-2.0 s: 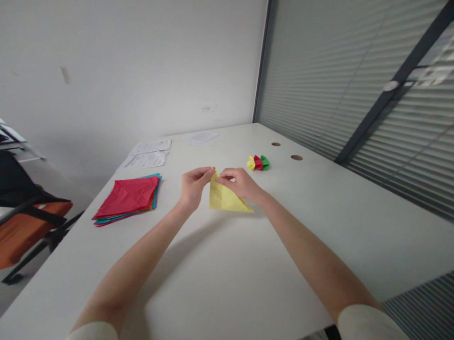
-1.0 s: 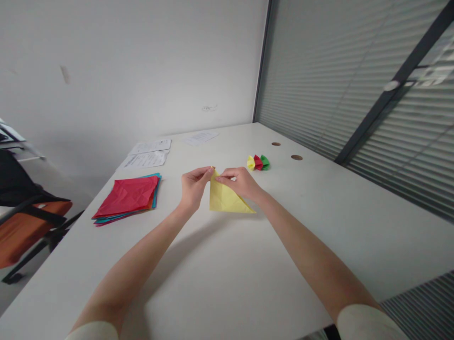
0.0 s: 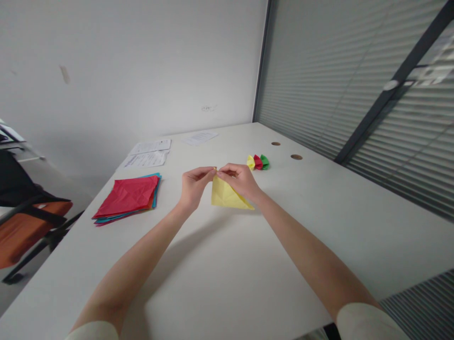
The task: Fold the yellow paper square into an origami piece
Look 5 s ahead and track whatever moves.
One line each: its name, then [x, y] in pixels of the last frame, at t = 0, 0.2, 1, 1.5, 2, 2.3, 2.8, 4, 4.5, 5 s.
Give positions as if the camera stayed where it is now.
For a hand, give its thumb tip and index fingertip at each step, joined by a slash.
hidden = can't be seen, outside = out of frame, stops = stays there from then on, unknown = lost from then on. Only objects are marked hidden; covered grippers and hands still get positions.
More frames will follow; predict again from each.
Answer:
yellow paper triangle: [226, 195] [226, 193] [225, 197] [225, 197] [229, 189] [232, 182] [228, 177] [229, 187] stops
left hand: [216, 172]/[216, 170] [218, 172]/[217, 172] [220, 175]/[219, 175] [221, 175]/[219, 175] [222, 177]/[219, 177] [226, 181]/[223, 180] [217, 172]/[218, 177] [222, 176]/[216, 186] [222, 178]/[213, 189] [220, 178]/[217, 187]
right hand: [217, 173]/[217, 176] [220, 168]/[220, 171] [221, 166]/[220, 167] [221, 165]/[220, 167] [231, 157]/[230, 158] [242, 151]/[240, 153] [246, 150]/[246, 152] [235, 155]/[235, 157] stops

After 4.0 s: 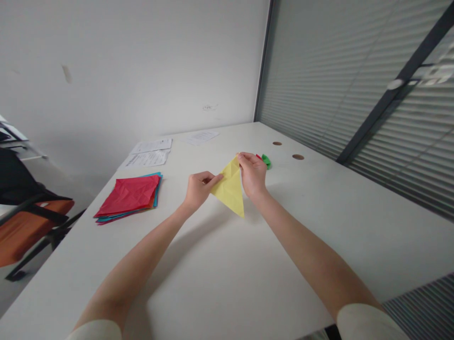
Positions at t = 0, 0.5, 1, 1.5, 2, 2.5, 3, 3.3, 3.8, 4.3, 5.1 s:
yellow paper triangle: [230, 187] [230, 190] [229, 190] [230, 191] [238, 181] [229, 187] [226, 186] [218, 177] [215, 175] [204, 163] [202, 162]
left hand: [223, 176]/[217, 186] [223, 178]/[214, 188] [222, 178]/[218, 187] [223, 179]/[218, 188] [224, 183]/[216, 189] [226, 185]/[222, 191] [221, 178]/[207, 192] [214, 170]/[207, 187] [222, 183]/[218, 186] [210, 169]/[209, 169] [206, 165]/[206, 171]
right hand: [236, 155]/[236, 157] [237, 155]/[237, 156] [237, 155]/[236, 157] [237, 154]/[236, 158] [245, 149]/[246, 153] [232, 158]/[233, 162] [226, 161]/[225, 160] [220, 179]/[223, 179] [220, 177]/[223, 180] [226, 165]/[228, 167] [231, 163]/[236, 164]

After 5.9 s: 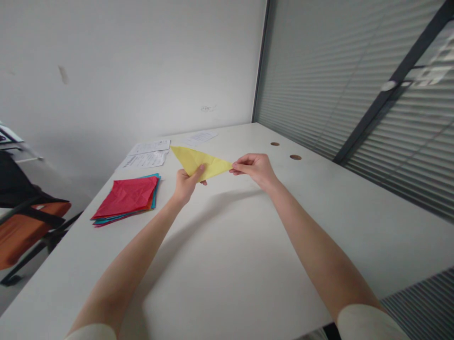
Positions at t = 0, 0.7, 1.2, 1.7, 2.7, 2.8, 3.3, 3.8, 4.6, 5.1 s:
yellow paper triangle: [201, 161] [202, 161] [203, 162] [205, 164] [212, 169] [212, 168] [212, 167] [211, 166] [205, 164] [207, 165]
left hand: [205, 166]/[204, 175] [204, 167]/[203, 179] [202, 165]/[200, 183] [204, 169]/[196, 188] [208, 171]/[201, 190] [209, 171]/[201, 190] [211, 170]/[209, 188] [218, 181]/[214, 188] [214, 177]/[209, 186] [217, 179]/[213, 185]
right hand: [231, 165]/[236, 166] [232, 164]/[240, 158] [233, 163]/[243, 155] [234, 161]/[242, 155] [217, 171]/[221, 178] [217, 172]/[221, 178] [213, 178]/[221, 186] [217, 177]/[222, 181] stops

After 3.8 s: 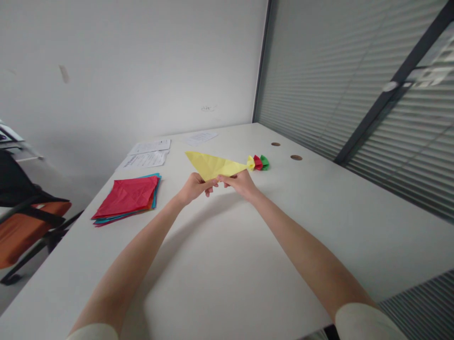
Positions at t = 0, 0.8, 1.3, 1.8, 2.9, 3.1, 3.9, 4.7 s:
right hand: [217, 177]/[223, 181] [216, 176]/[217, 180] [218, 174]/[221, 180] [230, 166]/[234, 172] [216, 176]/[222, 186] [221, 172]/[225, 180] [244, 158]/[244, 164] [241, 158]/[243, 162]

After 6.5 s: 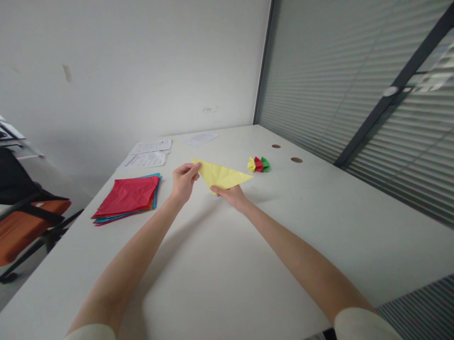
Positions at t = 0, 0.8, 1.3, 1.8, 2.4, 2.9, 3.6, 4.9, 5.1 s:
left hand: [200, 164]/[197, 170] [195, 161]/[191, 167] [190, 157]/[185, 166] [212, 174]/[206, 177] [205, 167]/[199, 174] [217, 176]/[208, 180] [218, 185]/[214, 183] [208, 174]/[207, 177] [214, 187]/[215, 190]
right hand: [210, 187]/[213, 183] [211, 186]/[214, 187] [211, 187]/[215, 184] [212, 185]/[214, 184] [213, 184]/[213, 188] [215, 180]/[219, 188] [229, 169]/[231, 176] [228, 179]/[232, 155] [227, 190]/[220, 177]

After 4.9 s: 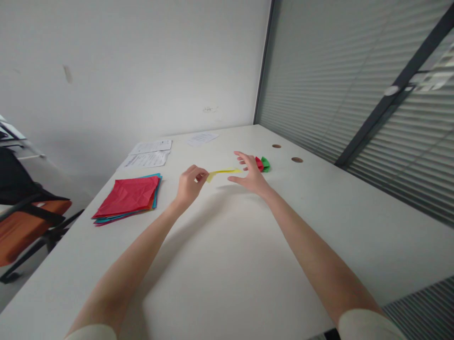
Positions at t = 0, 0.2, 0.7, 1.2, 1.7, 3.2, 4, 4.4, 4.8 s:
yellow paper triangle: [217, 173] [223, 181] [227, 199] [227, 199] [229, 199] [231, 200] [234, 196] [235, 194] [231, 193]
left hand: [209, 174]/[207, 177] [215, 187]/[215, 190] [223, 205]/[223, 207] [224, 203]/[222, 206] [223, 200]/[221, 205] [228, 207]/[229, 207] [251, 233]/[245, 211] stops
right hand: [228, 179]/[232, 155] [228, 190]/[221, 177] [234, 204]/[228, 203] [231, 201]/[232, 204] [233, 197]/[233, 201] [237, 204]/[235, 205] [244, 196]/[243, 191] [243, 192]/[242, 189] [236, 198]/[230, 195]

